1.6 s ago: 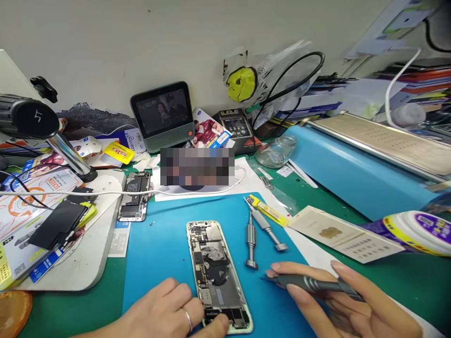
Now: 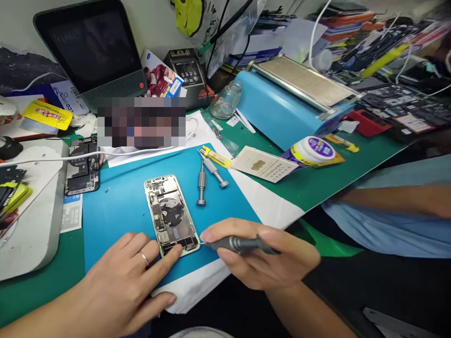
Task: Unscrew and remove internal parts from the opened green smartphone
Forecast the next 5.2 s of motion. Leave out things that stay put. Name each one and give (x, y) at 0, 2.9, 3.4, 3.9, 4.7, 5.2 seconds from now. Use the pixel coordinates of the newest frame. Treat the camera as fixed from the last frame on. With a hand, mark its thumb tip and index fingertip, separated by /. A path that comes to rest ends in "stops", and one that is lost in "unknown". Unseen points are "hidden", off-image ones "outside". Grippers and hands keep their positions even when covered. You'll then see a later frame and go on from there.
dark gray precision screwdriver: hidden (238, 237) (234, 233) (229, 228) (220, 229) (219, 234)

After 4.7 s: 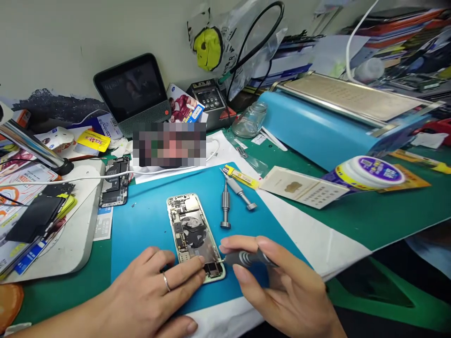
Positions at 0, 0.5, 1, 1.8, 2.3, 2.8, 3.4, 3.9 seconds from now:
dark gray precision screwdriver: (248, 258) (246, 263) (246, 260) (247, 255) (259, 243) (252, 257) (248, 253) (244, 256)
left hand: (194, 326)/(208, 278) (196, 324)/(208, 279) (196, 327)/(208, 278) (194, 322)/(210, 278) (189, 312)/(213, 277) (193, 313)/(213, 276) (192, 319)/(214, 278) outside/(221, 274)
right hand: (238, 262)/(260, 241) (236, 267)/(260, 245) (239, 263)/(259, 243) (235, 258)/(255, 229) (236, 256)/(270, 220) (232, 266)/(260, 237) (229, 265)/(253, 229) (232, 269)/(254, 232)

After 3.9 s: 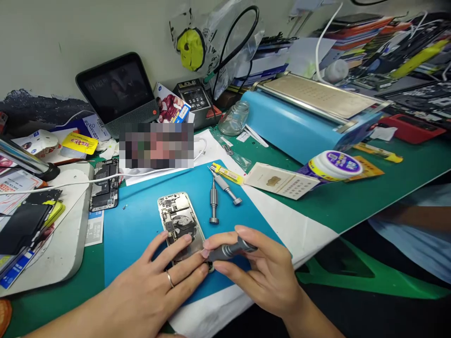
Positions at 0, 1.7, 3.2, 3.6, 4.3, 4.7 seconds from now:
dark gray precision screwdriver: (230, 250) (243, 257) (241, 240) stops
left hand: outside/(212, 267) (185, 296)/(210, 268) (180, 301)/(210, 275) (180, 302)/(210, 275) (183, 298)/(206, 275) (184, 293)/(207, 273)
right hand: (220, 262)/(237, 227) (226, 267)/(246, 238) (227, 248)/(256, 215) stops

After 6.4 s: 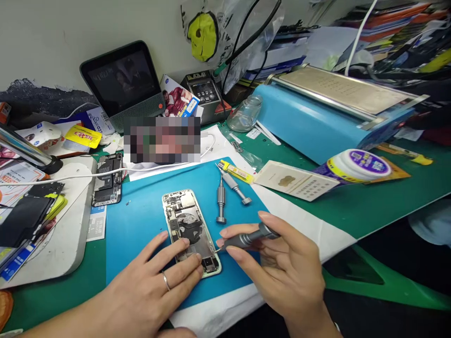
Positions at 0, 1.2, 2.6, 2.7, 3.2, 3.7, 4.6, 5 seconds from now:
dark gray precision screwdriver: (247, 239) (228, 279) (225, 284) (228, 285) (226, 281) (227, 280) (236, 265) (234, 268)
left hand: (190, 331)/(205, 271) (191, 329)/(206, 274) (186, 319)/(205, 274) (185, 316)/(205, 272) (185, 315)/(205, 273) (184, 315)/(204, 271) (192, 311)/(207, 273) (192, 313)/(206, 272)
right hand: (229, 245)/(255, 213) (222, 282)/(223, 277) (226, 278)/(218, 288) (231, 283)/(225, 294) (230, 283)/(225, 287) (224, 277)/(223, 268) (228, 274)/(249, 252) (229, 273)/(246, 252)

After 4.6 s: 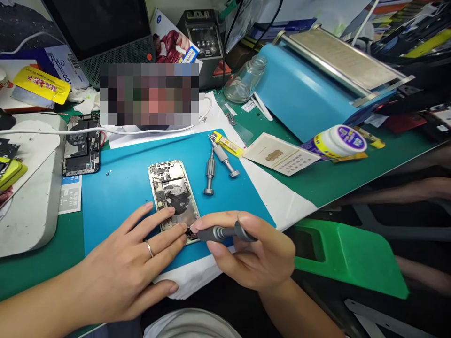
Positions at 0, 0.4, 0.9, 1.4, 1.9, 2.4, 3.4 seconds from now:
dark gray precision screwdriver: (223, 233) (221, 235) (218, 246) (232, 230) (235, 222) (236, 218) (231, 217)
right hand: (211, 241)/(246, 218) (211, 240)/(242, 219) (203, 248)/(237, 237) (214, 238)/(251, 213) (215, 232)/(260, 199) (211, 226)/(256, 197) (211, 223)/(255, 192)

